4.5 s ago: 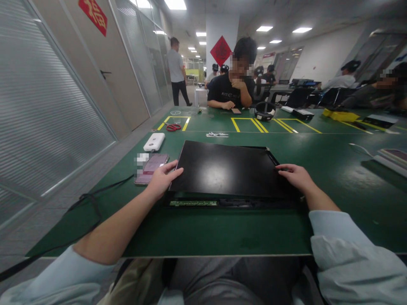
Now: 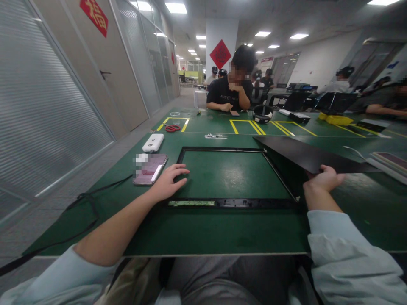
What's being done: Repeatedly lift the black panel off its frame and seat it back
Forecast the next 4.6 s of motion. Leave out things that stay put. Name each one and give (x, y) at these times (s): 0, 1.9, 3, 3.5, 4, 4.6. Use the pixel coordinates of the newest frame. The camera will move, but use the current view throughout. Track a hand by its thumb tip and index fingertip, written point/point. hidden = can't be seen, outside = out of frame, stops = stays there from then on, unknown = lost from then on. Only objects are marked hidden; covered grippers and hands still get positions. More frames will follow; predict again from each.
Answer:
black flat panel: (308, 154) (281, 150) (235, 160) (226, 163) stops
left hand: (188, 180)/(190, 174) (187, 177)/(189, 167) (186, 172)/(183, 163) (179, 167)/(176, 161) stops
right hand: (319, 168)/(337, 162) (310, 165)/(317, 161) (296, 166)/(292, 157) (284, 170)/(279, 161) (285, 168)/(282, 160) (284, 168)/(281, 165)

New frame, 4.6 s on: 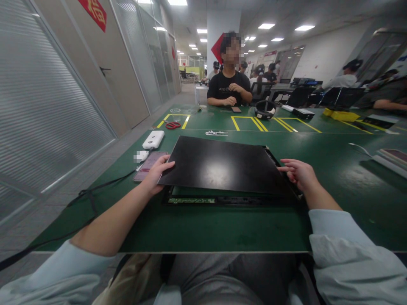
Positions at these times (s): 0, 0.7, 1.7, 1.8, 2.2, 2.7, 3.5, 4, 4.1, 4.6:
left hand: (177, 164)/(174, 158) (179, 165)/(175, 160) (184, 167)/(180, 161) (185, 167)/(181, 161) (186, 167)/(183, 162) (185, 165)/(184, 163) (183, 165)/(181, 155) (183, 167)/(184, 157) stops

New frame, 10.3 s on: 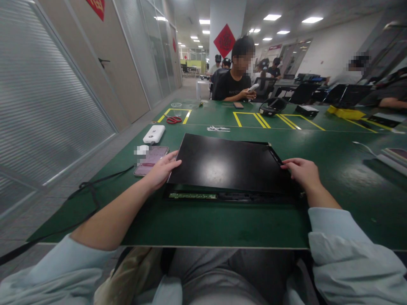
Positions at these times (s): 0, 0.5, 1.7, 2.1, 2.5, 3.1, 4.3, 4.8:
left hand: (185, 163)/(187, 152) (183, 166)/(182, 157) (185, 169)/(184, 161) (184, 169)/(182, 161) (184, 169)/(182, 161) (182, 168)/(182, 157) (178, 168)/(183, 166) (178, 167)/(182, 157)

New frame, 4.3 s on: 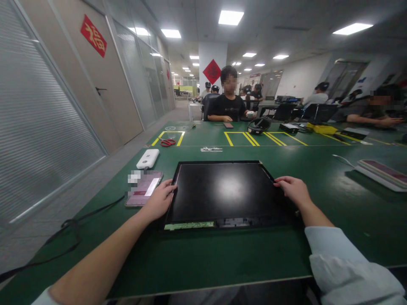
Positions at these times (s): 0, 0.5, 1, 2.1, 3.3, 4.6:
black flat panel: (223, 189) (223, 189) (223, 188) (222, 187) (220, 173) (303, 165)
left hand: (173, 192)/(178, 189) (173, 191)/(177, 179) (172, 187)/(172, 173) unknown
right hand: (280, 184)/(275, 182) (279, 182)/(275, 180) (278, 183)/(272, 182) (278, 184)/(272, 183) (282, 173)/(272, 165) (315, 178)/(329, 179)

